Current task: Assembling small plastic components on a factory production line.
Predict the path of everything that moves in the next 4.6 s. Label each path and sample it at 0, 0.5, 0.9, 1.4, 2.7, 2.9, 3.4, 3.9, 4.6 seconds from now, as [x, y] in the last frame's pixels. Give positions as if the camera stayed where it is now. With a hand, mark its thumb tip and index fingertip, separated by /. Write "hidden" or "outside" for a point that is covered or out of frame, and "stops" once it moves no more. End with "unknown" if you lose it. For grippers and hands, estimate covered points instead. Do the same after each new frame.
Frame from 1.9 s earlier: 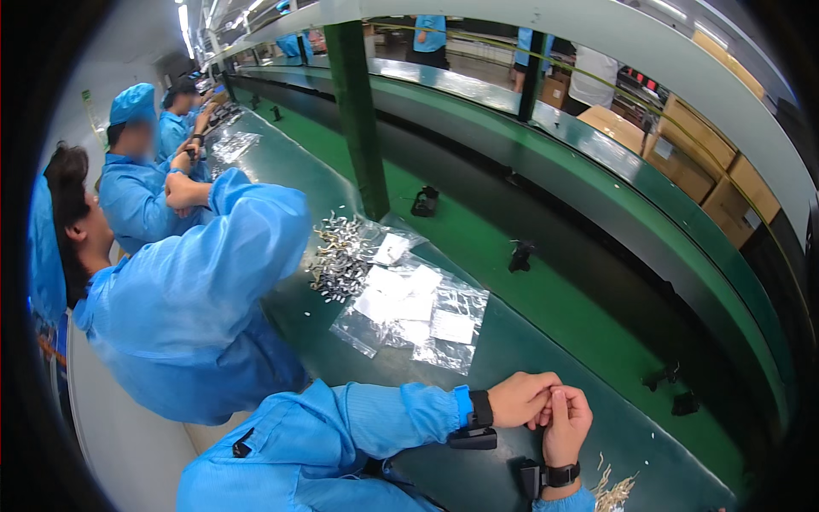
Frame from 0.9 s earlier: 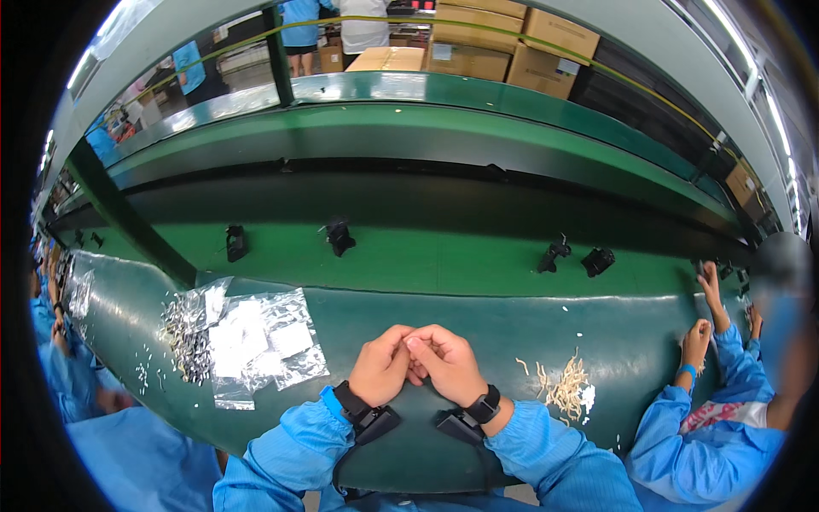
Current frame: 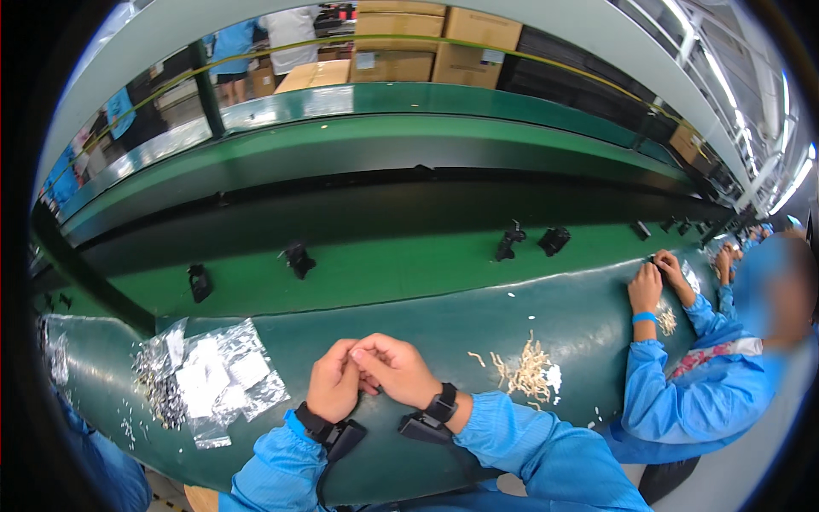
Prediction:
black plastic housing with wires: [200, 282] [200, 282] [200, 282] [200, 282] [200, 282] [200, 282] [200, 282] [200, 282] [382, 239]
left hand: [358, 352]/[370, 350] [353, 351]/[364, 349] [353, 350]/[364, 350] [355, 353]/[365, 351] [355, 354]/[366, 354] [357, 354]/[368, 354] [372, 356]/[384, 353] [376, 348]/[352, 310] [373, 325]/[334, 301]
right hand: [357, 354]/[353, 358] [354, 352]/[349, 357] [353, 352]/[351, 361] [352, 356]/[352, 358] [353, 355]/[350, 361] [356, 355]/[353, 360] [372, 353]/[366, 353] [348, 307]/[346, 294] [364, 269]/[366, 270]

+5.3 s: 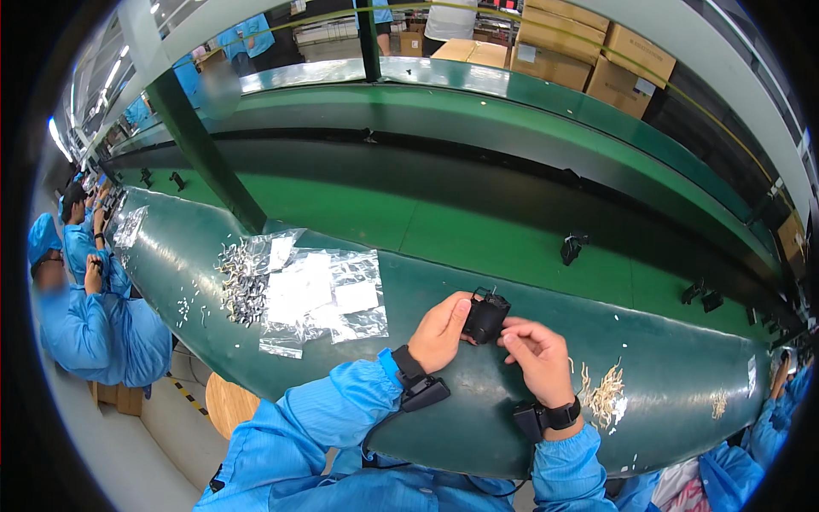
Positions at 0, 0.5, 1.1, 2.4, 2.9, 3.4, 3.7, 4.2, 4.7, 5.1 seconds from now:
black plastic housing with wires: [485, 317] [481, 330] [484, 335] [485, 342] [483, 334] [486, 335] [486, 335] [491, 337] [486, 335] [485, 350]
left hand: [464, 300]/[482, 303] [460, 332]/[465, 316] [474, 342]/[476, 332] [479, 356]/[483, 350] [483, 348]/[491, 342] [482, 349]/[487, 344] [481, 346]/[486, 341] [481, 349]/[484, 347] [480, 348]/[480, 325] [482, 358]/[494, 336]
right hand: [508, 337]/[504, 325] [484, 352]/[496, 326] [494, 346]/[499, 335] [496, 354]/[502, 330] [490, 353]/[488, 332] [494, 351]/[495, 331] [494, 354]/[499, 340] [504, 345]/[509, 341] [577, 347]/[578, 342] [558, 343]/[566, 316]

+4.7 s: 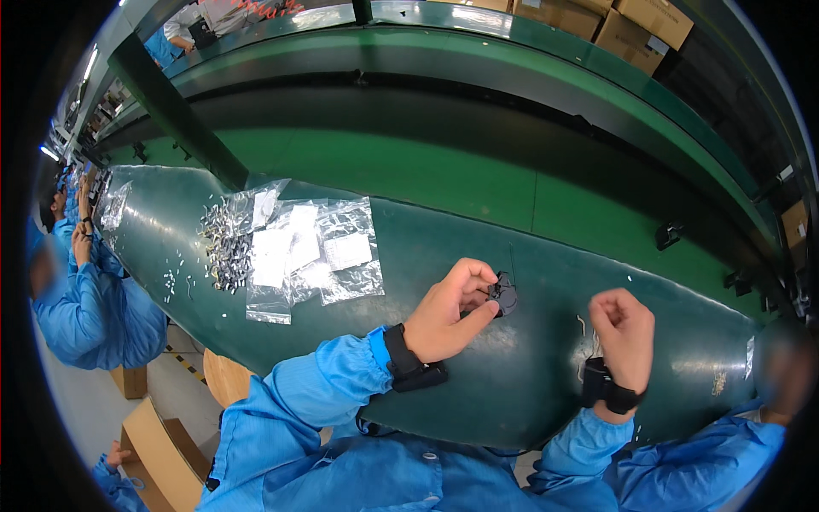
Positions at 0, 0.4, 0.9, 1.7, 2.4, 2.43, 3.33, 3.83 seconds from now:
black plastic housing with wires: [503, 296] [500, 311] [502, 320] [504, 317] [504, 317] [503, 317] [503, 314] [506, 307]
left hand: [492, 307]/[493, 282] [494, 318]/[508, 295] [490, 321]/[502, 300] [489, 318]/[504, 298] [495, 320]/[506, 300] [495, 320]/[506, 300] [494, 329]/[495, 311] [492, 325]/[493, 305]
right hand: [594, 311]/[595, 305] [577, 306]/[587, 276] [518, 320]/[521, 305] [518, 335]/[523, 319] [517, 335]/[520, 322] [518, 335]/[520, 322] [515, 329]/[520, 301] [516, 324]/[525, 297]

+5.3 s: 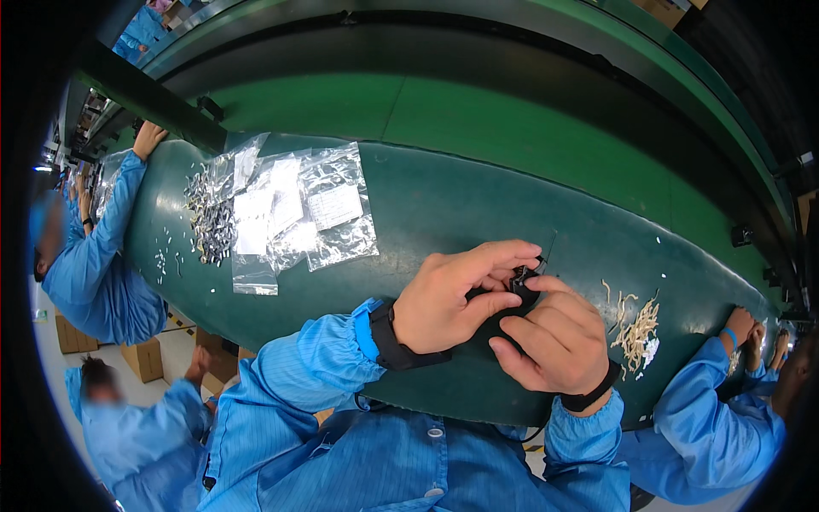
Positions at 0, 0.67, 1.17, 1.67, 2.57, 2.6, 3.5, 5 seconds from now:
black plastic housing with wires: [523, 283] [530, 269] [518, 258] [409, 337] [530, 121] [678, 151] stops
black plastic housing with wires: [210, 109] [210, 109] [210, 109] [210, 109] [210, 109] [210, 109] [249, 105] [517, 284]
left hand: [506, 298]/[531, 246] [509, 290]/[524, 234] [497, 273]/[513, 228] [505, 240]/[515, 204] [484, 179]/[497, 172] [485, 178]/[498, 172] [436, 146]/[466, 163] [510, 299]/[506, 286]
right hand: [500, 337]/[509, 327] [513, 336]/[521, 330] [561, 270]/[588, 236] [528, 268]/[551, 220] [570, 131]/[586, 121] [572, 129]/[589, 116] [286, 102]/[271, 88] [528, 295]/[535, 286]

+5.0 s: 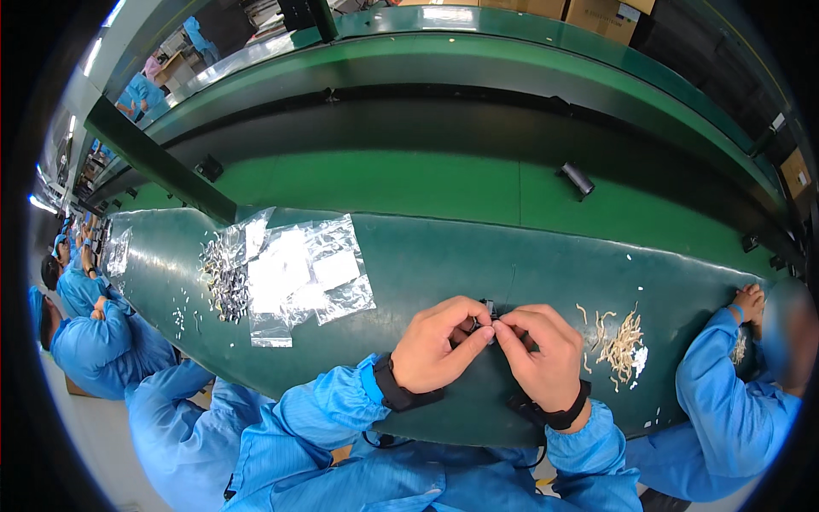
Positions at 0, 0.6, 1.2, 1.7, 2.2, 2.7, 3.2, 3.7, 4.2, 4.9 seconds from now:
beige adhesive backing strip: hidden hidden [500, 323] [579, 311] hidden hidden hidden hidden hidden hidden
left hand: [488, 333]/[483, 322] [482, 328]/[488, 324] [463, 309]/[470, 319] [483, 325]/[479, 308] [484, 339]/[491, 308] [481, 338]/[496, 315] [481, 339]/[498, 314] [480, 337]/[499, 309] [479, 343]/[497, 314] [493, 346]/[495, 312]
right hand: [502, 327]/[507, 319] [500, 331]/[501, 317] [510, 326]/[510, 324] [592, 319]/[594, 317] [563, 321]/[567, 285] [512, 325]/[515, 297] [509, 339]/[510, 326] [509, 340]/[509, 327] [508, 343]/[506, 330] [517, 333]/[523, 303]

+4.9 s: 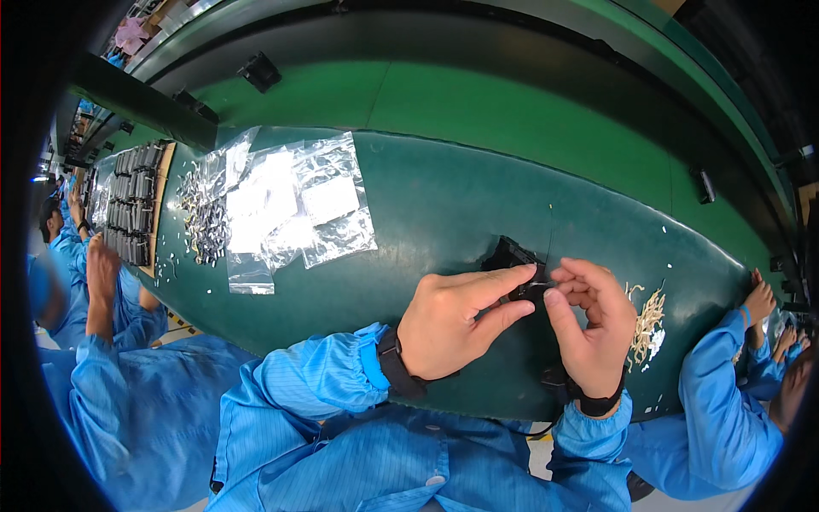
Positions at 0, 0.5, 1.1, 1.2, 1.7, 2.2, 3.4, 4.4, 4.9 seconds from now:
black plastic housing with wires: [518, 271] [514, 276] [536, 289] [540, 292] [535, 283] [528, 283] [521, 289] [530, 281] [527, 293]
left hand: [520, 309]/[529, 268] [523, 319]/[525, 274] [526, 318]/[536, 273] [523, 314]/[539, 274] [526, 316]/[537, 273] [522, 330]/[536, 284] [523, 329]/[531, 279] [523, 326]/[539, 273] [519, 330]/[542, 278]
right hand: [550, 295]/[563, 262] [543, 300]/[552, 283] [565, 289]/[564, 258] [568, 290]/[566, 261] [564, 293]/[578, 254] [550, 299]/[576, 265] [495, 361]/[523, 351] [507, 356]/[534, 357] [500, 358]/[525, 359]

